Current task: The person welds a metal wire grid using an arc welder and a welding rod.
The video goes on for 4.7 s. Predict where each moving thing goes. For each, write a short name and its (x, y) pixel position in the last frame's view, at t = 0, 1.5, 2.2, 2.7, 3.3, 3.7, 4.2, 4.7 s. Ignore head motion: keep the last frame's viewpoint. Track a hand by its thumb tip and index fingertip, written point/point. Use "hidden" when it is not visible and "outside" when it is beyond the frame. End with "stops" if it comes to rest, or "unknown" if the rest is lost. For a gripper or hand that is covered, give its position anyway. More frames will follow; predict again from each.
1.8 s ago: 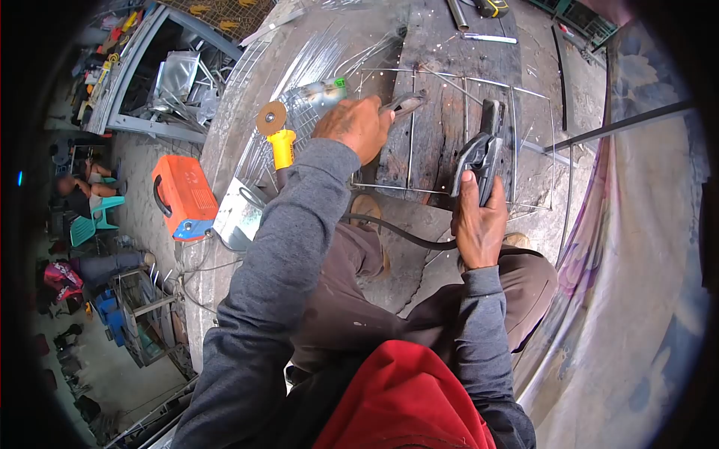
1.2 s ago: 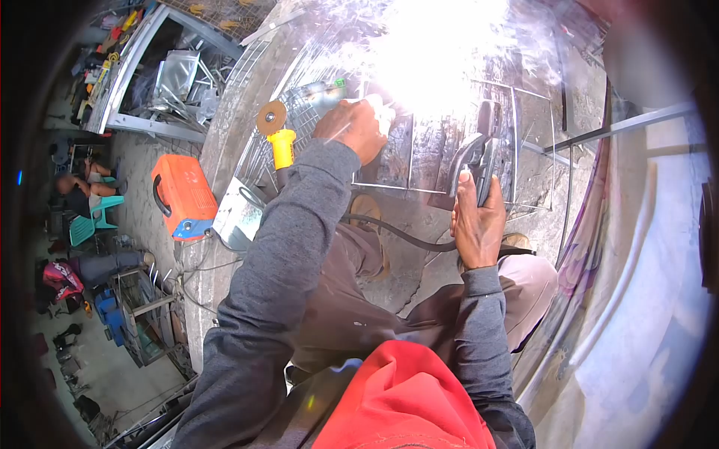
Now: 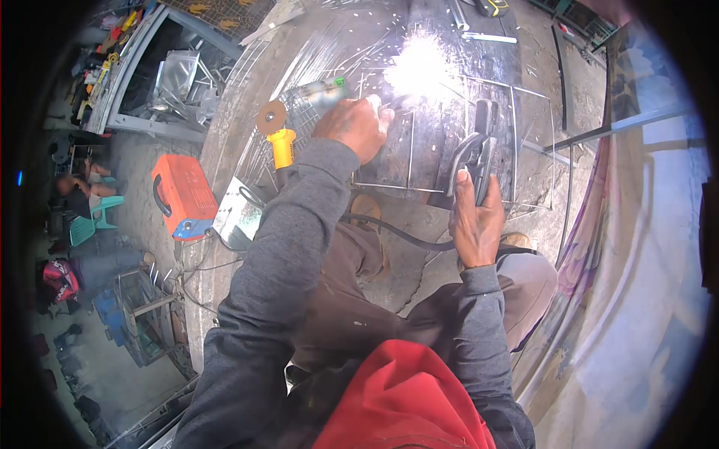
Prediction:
black electrode holder with welding rod: (477, 153) (477, 152) (482, 153) (483, 154) (536, 186) (540, 252) (548, 278) (506, 267)
metal ground clamp: hidden (401, 105) (401, 105) (401, 105) (341, 75) (289, 148) (314, 126) (314, 126)
left hand: (389, 114)/(371, 113) (388, 113)/(370, 111) (388, 113)/(370, 111) (388, 114)/(369, 111) (318, 81)/(313, 102) (292, 153)/(287, 160) (306, 156)/(301, 160) (301, 156)/(297, 147)
right hand: (463, 174)/(465, 186) (462, 173)/(468, 188) (465, 174)/(468, 182) (466, 174)/(470, 185) (522, 197)/(511, 201) (521, 253)/(514, 249) (529, 284)/(523, 273) (487, 272)/(486, 262)

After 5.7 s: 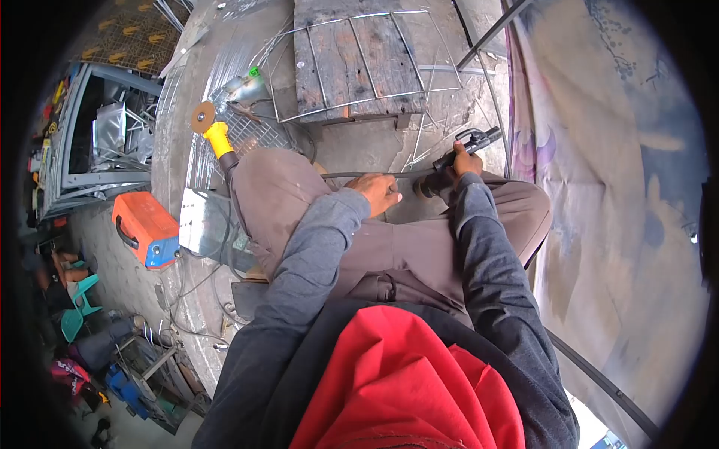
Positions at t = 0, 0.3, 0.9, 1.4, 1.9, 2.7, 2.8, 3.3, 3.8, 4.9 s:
black electrode holder with welding rod: (469, 147) (451, 140) (431, 144) (424, 147) stops
metal wire grid: (364, 61) (364, 61) (364, 61) (364, 61) (363, 61) outside outside (350, 53) (349, 47) (358, 52)
left hand: (399, 199)/(390, 192) (399, 197)/(390, 189) (397, 193)/(391, 187) (397, 193)/(390, 184) (361, 199)/(352, 193) (360, 193)/(351, 189) (360, 192)/(352, 188) (368, 222)/(360, 216) (364, 208)/(356, 201) (374, 126)/(379, 126)
right hand: (456, 140)/(457, 150) (440, 139)/(446, 153) (428, 140)/(434, 151) (456, 122)/(453, 125) (445, 37)/(439, 40) unknown

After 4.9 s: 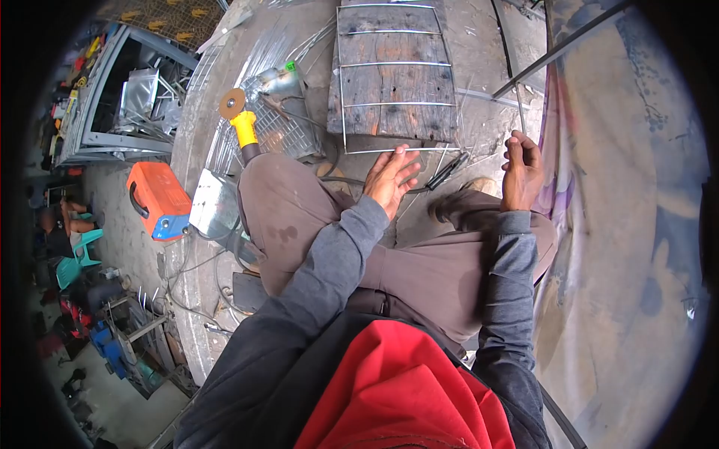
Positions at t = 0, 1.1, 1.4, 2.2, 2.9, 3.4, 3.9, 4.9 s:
left hand: (400, 150)/(406, 149) (383, 166)/(385, 167) (382, 166)/(385, 167) (384, 165)/(388, 167) (385, 165)/(392, 165) (384, 166)/(393, 167) (395, 174)/(404, 176) (435, 208)/(435, 212)
right hand: (512, 137)/(513, 135) (540, 142)/(538, 138) (541, 143)/(539, 139) (527, 140)/(526, 137) (525, 140)/(524, 136) (521, 136)/(521, 132) (526, 142)/(525, 139) (531, 144)/(530, 140)

